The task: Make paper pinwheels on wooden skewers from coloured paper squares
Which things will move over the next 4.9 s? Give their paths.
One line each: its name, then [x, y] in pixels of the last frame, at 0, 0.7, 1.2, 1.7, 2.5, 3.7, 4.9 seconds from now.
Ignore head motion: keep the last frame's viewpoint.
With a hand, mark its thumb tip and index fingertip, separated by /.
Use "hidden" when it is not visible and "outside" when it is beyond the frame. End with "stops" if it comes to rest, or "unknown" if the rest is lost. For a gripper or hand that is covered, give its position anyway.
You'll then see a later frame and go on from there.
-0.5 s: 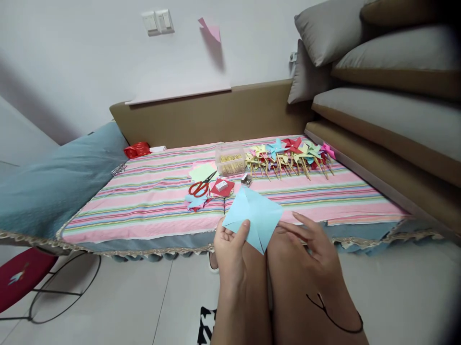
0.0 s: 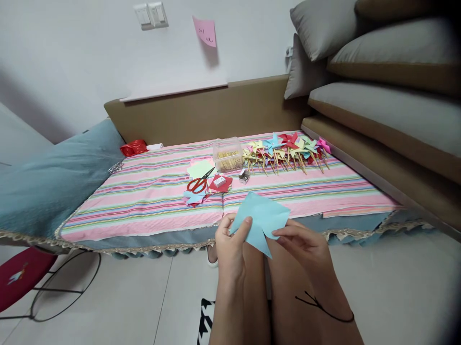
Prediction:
light blue paper square: [259, 220] [262, 223] [257, 227] [256, 224] [257, 242] [253, 248] [256, 231]
left hand: [252, 217]/[245, 220] [257, 219]/[247, 218] stops
right hand: [278, 236]/[274, 235] [271, 224]/[275, 225] [264, 227]/[267, 229] [263, 221]/[278, 206] [263, 234]/[272, 211] [256, 238]/[261, 214] [262, 223]/[274, 208]

